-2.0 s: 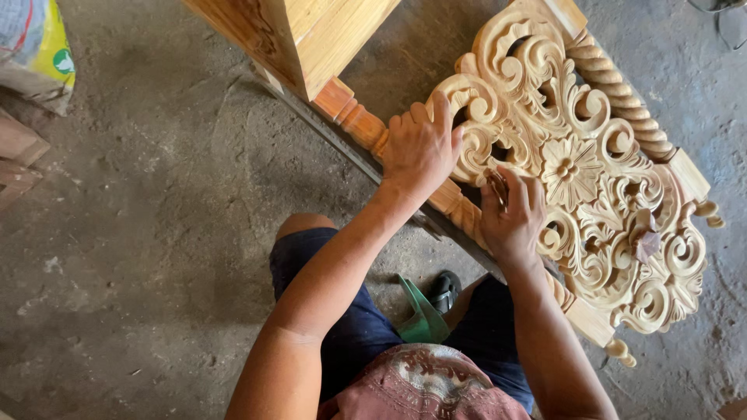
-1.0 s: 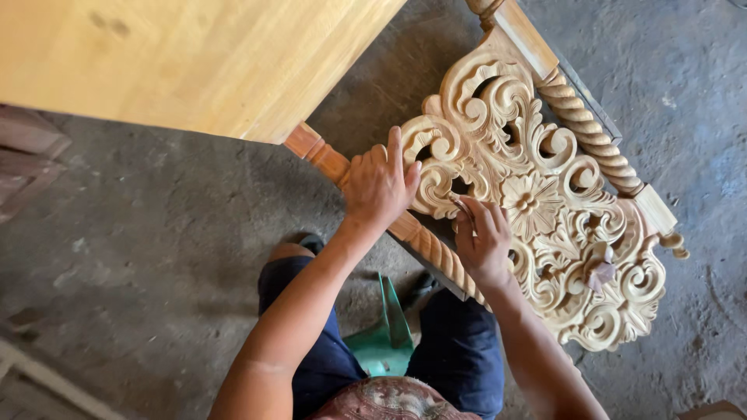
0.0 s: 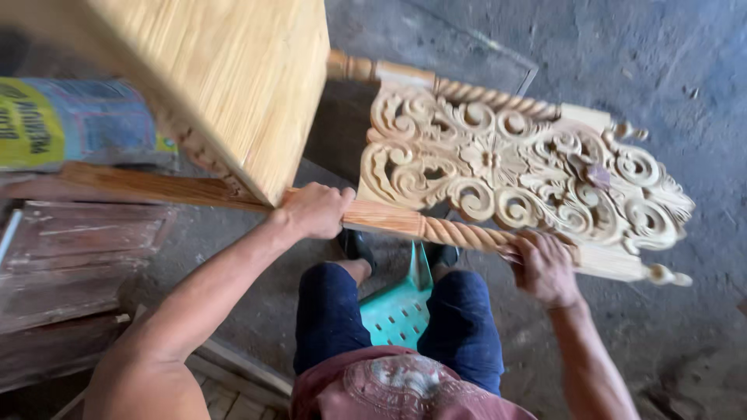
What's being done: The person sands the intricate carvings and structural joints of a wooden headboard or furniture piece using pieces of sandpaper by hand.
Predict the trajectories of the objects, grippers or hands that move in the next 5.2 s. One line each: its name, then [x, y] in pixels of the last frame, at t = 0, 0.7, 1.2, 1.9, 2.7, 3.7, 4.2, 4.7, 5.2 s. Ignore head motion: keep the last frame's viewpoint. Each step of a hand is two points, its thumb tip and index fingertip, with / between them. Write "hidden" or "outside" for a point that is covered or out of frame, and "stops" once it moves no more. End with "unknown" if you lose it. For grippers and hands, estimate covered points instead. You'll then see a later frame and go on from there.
carved wooden chair: [438, 146] [441, 108] [435, 93] [427, 71] stops
small folded sandpaper: [511, 254] [642, 109] [583, 146] [552, 177] [527, 202] [289, 225] [288, 170] [309, 136] [319, 115]
reddish creased sandpaper piece: [598, 176] [598, 176] [598, 176] [598, 176] [549, 200] [349, 190] stops
tan-backed creased sandpaper piece: [580, 165] [580, 165] [580, 165] [580, 165] [565, 205] [373, 186] stops
left hand: [333, 213]/[339, 199] [339, 80]/[333, 46] unknown
right hand: [510, 250]/[518, 236] [605, 129]/[623, 127] [537, 149]/[543, 158] [515, 190]/[543, 180] [538, 194]/[543, 190] [306, 244]/[287, 221] [291, 195]/[280, 174] [318, 133]/[305, 110] [331, 128]/[331, 95]

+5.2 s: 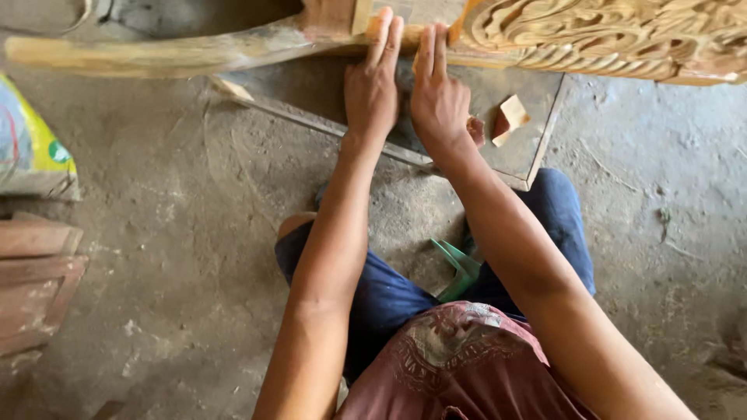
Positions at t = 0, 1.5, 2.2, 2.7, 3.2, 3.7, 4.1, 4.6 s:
small folded sandpaper: [417, 61] [419, 54] [420, 59] [420, 48] [421, 47] [411, 63] [380, 67] hidden
left hand: [382, 67]/[392, 23] [381, 69]/[386, 16] [378, 75]/[384, 22] [379, 76]/[384, 19] [379, 77]/[386, 21] [322, 59]/[329, 50] [306, 53]/[307, 36] [316, 62]/[312, 47]
right hand: [426, 76]/[439, 34] [430, 64]/[440, 24] [435, 66]/[437, 25] [434, 60]/[440, 21] [428, 57]/[437, 20] [422, 78]/[416, 39] [401, 83]/[385, 62] [391, 56]/[376, 23]

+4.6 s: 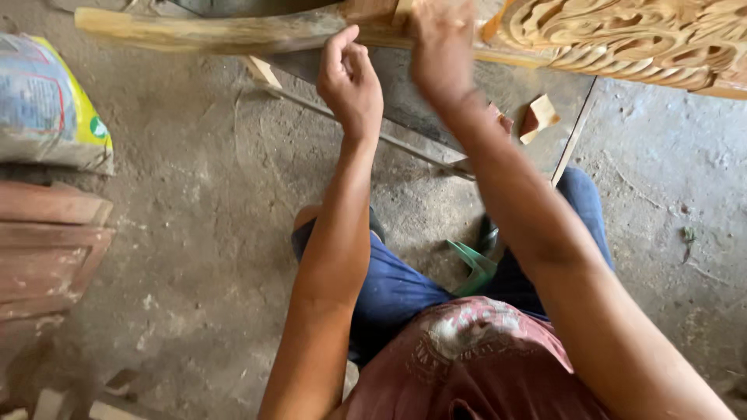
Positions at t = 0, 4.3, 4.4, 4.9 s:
left hand: [353, 56]/[350, 41] [490, 11]/[484, 16] outside/[478, 7] [479, 24]/[474, 33]

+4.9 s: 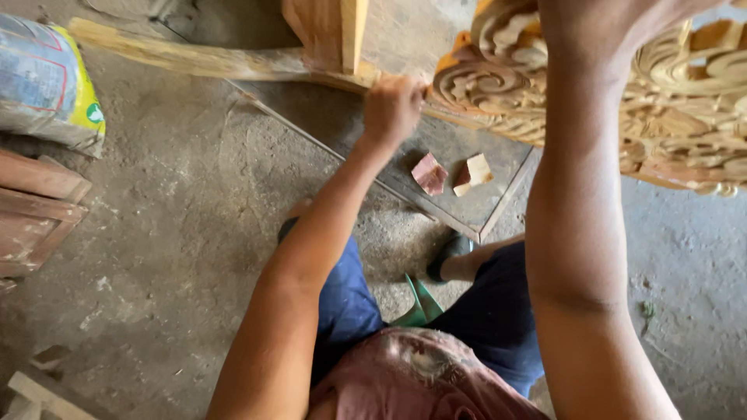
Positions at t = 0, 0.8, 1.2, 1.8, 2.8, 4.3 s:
small folded sandpaper: hidden [376, 124] [410, 102] [401, 99] [396, 117] [392, 116]
left hand: [421, 84]/[415, 91] [379, 123]/[379, 129] [362, 115]/[362, 105] [363, 125]/[372, 94] [365, 116]/[373, 74] [372, 113]/[364, 78]

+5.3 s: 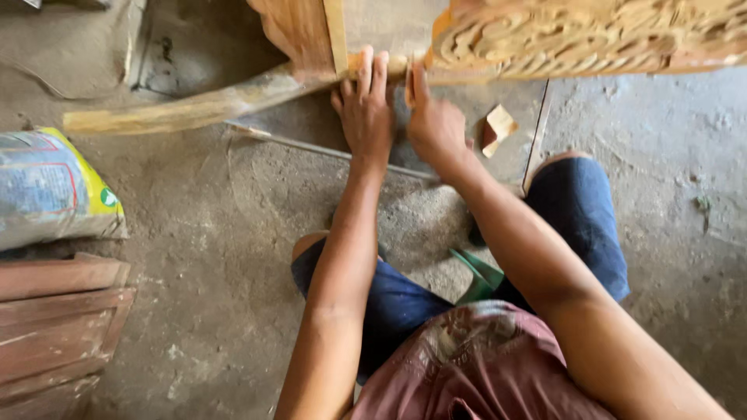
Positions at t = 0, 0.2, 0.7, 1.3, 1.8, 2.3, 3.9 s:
small folded sandpaper: [410, 84] [415, 60] [413, 72] [413, 75] [410, 78] [448, 119] [422, 49]
left hand: [371, 82]/[381, 46] [392, 85]/[383, 53] [395, 77]/[380, 46] [397, 81]/[382, 49] [392, 79]/[381, 51] [448, 126]/[438, 101] [426, 40]/[426, 78]
right hand: [424, 97]/[423, 59] [424, 81]/[420, 52] [419, 79]/[412, 63] [421, 89]/[417, 61] [420, 84]/[414, 67] [452, 137]/[451, 114] [425, 230]/[423, 224]

